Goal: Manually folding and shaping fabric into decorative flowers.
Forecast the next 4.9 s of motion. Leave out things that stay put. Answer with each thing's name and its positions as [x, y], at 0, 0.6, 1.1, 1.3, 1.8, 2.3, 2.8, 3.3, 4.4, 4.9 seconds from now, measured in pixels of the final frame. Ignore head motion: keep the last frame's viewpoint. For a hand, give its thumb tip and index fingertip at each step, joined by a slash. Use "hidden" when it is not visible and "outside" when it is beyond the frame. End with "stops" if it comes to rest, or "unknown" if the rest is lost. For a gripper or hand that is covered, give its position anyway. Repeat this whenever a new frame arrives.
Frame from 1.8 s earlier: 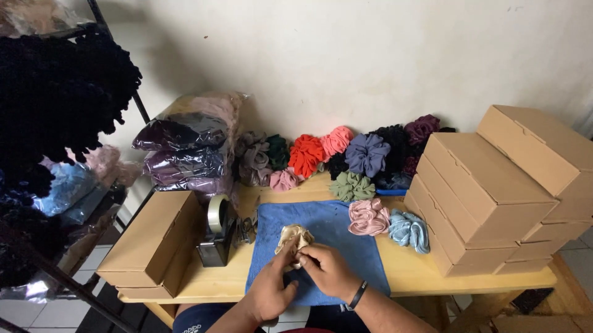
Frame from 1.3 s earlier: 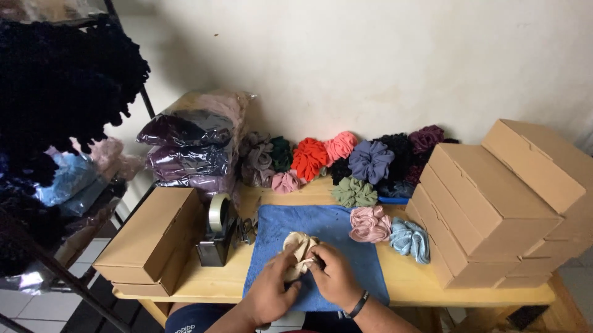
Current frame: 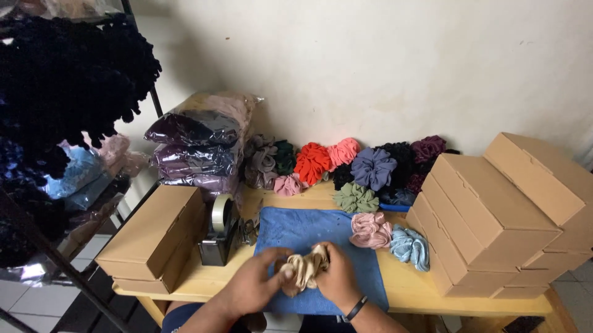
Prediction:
beige satin scrunchie: [302, 270] [303, 264] [299, 266] [299, 264] [316, 260] [291, 267] [294, 252] [287, 251] [299, 255] [291, 247]
small dark metal thread snips: hidden hidden hidden hidden hidden [317, 261] [314, 241] [318, 249] [321, 249] hidden
right hand: [311, 263]/[313, 251] [317, 259]/[315, 257] [314, 260]/[312, 253] [314, 263]/[311, 252] [311, 263]/[313, 255] [300, 266]/[305, 250] [310, 248]/[302, 236] [313, 249]/[307, 239] [312, 246]/[309, 241] [297, 269]/[286, 263]

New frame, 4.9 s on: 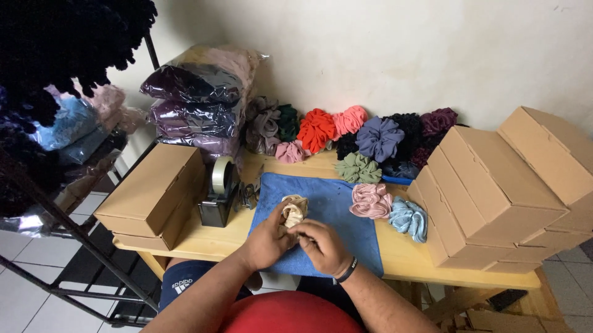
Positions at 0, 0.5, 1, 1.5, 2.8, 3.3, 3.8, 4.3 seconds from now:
beige satin scrunchie: [294, 213] [294, 223] [293, 223] [296, 223] [294, 231] [291, 233] [292, 230] [295, 235]
small dark metal thread snips: hidden hidden hidden hidden hidden [308, 233] [312, 227] [321, 220]
left hand: [296, 238]/[293, 199] [298, 241]/[304, 204] [292, 242]/[281, 192] [295, 232]/[292, 230] [295, 233]/[290, 237] [293, 230]/[297, 207] [296, 232]/[293, 210] [292, 235]/[298, 220]
right hand: [300, 234]/[288, 228] [308, 217]/[297, 214] [315, 216]/[305, 207] [307, 222]/[299, 225] [303, 222]/[295, 224] [300, 229]/[294, 224] [302, 226]/[302, 227] [310, 216]/[310, 222]

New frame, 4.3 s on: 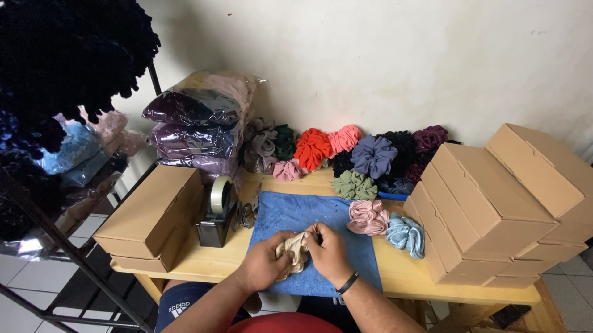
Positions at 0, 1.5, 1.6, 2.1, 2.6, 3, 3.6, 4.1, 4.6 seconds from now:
beige satin scrunchie: [293, 253] [287, 236] [287, 236] [290, 236] [290, 240] [291, 241] [292, 242] [293, 246] [296, 247]
small dark metal thread snips: [318, 238] [310, 245] [308, 247] [310, 245] [312, 242] [314, 240] [314, 242] [313, 243] hidden
left hand: [290, 253]/[296, 238] [292, 253]/[287, 228] [293, 253]/[292, 227] [293, 254]/[299, 240] [295, 256]/[292, 230] [293, 259]/[297, 241] [296, 255]/[299, 243] [299, 263]/[295, 231] [295, 258]/[301, 257]
right hand: [307, 234]/[308, 239] [297, 242]/[290, 237] [296, 243]/[288, 240] [310, 232]/[302, 222] [302, 240]/[299, 240] [302, 237]/[301, 236] [306, 236]/[296, 237] [302, 241]/[297, 241] [308, 235]/[300, 240]

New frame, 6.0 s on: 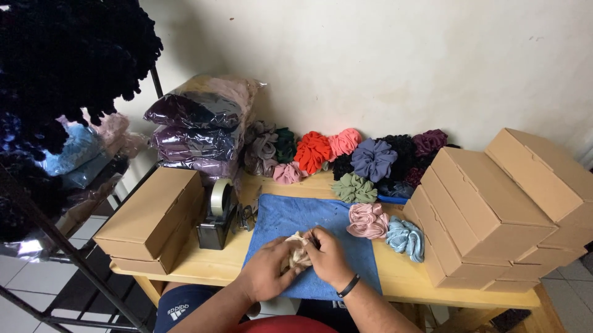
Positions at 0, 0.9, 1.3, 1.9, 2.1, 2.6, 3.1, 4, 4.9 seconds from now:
left hand: [298, 271]/[301, 250] [292, 267]/[295, 253] [300, 270]/[303, 248] [300, 275]/[307, 260] [300, 276]/[306, 258] [300, 274]/[298, 250] [295, 261]/[299, 262] [299, 269]/[299, 270] [294, 262]/[301, 255]
right hand: [304, 241]/[306, 245] [300, 246]/[299, 249] [310, 238]/[304, 239] [298, 245]/[297, 239] [300, 248]/[298, 251] [302, 243]/[303, 249] [308, 237]/[304, 233] [299, 249]/[296, 243] [312, 240]/[304, 233]

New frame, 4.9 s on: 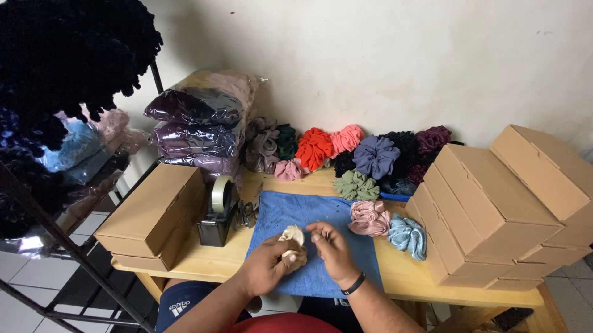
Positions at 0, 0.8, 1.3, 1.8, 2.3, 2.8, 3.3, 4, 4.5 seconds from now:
beige satin scrunchie: [293, 245] [294, 256] [293, 254] [290, 216] [304, 196] [305, 200] [301, 199] [308, 202] [302, 204]
small dark metal thread snips: [325, 237] [320, 240] [317, 242] [319, 218] [323, 204] [326, 190] [330, 190] [325, 200] [320, 199]
left hand: [295, 259]/[302, 253] [294, 257]/[294, 265] [291, 266]/[296, 233] [286, 223]/[287, 205] [297, 182]/[302, 173] [304, 198]/[304, 185] [289, 192]/[291, 181] [302, 195]/[306, 186] [296, 193]/[301, 188]
right hand: [314, 237]/[306, 230] [308, 239]/[304, 235] [305, 242]/[302, 231] [304, 222]/[305, 211] [311, 183]/[306, 180] [312, 192]/[312, 176] [319, 196]/[316, 191] [315, 206]/[314, 203] [312, 205]/[310, 201]

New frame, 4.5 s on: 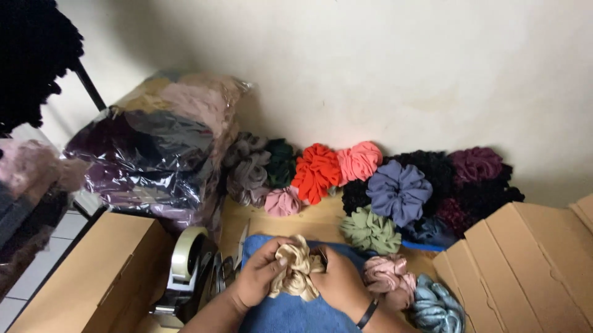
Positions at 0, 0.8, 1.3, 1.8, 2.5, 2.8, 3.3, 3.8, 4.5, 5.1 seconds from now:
beige satin scrunchie: [296, 268] [301, 260] [308, 270] [302, 269] [297, 269] [298, 271] [294, 267] [297, 276] [297, 260] [308, 274]
small dark metal thread snips: [322, 257] [328, 259] [332, 259] [331, 242] [321, 269] [322, 267] [321, 269] [321, 271] [324, 266] [327, 263]
left hand: [287, 259]/[295, 246] [298, 275]/[299, 233] [305, 286]/[313, 242] [301, 270]/[305, 277] [301, 274]/[303, 249] [301, 274]/[302, 244] [292, 277]/[305, 253] [300, 266]/[305, 253] [298, 275]/[306, 248] [307, 294]/[311, 268]
right hand: [310, 269]/[308, 257] [309, 272]/[296, 258] [318, 253]/[320, 261] [329, 246]/[319, 247] [307, 261]/[298, 260] [309, 265]/[307, 259] [314, 261]/[303, 254] [304, 272]/[308, 271] [311, 262]/[306, 267] [313, 258]/[312, 263]

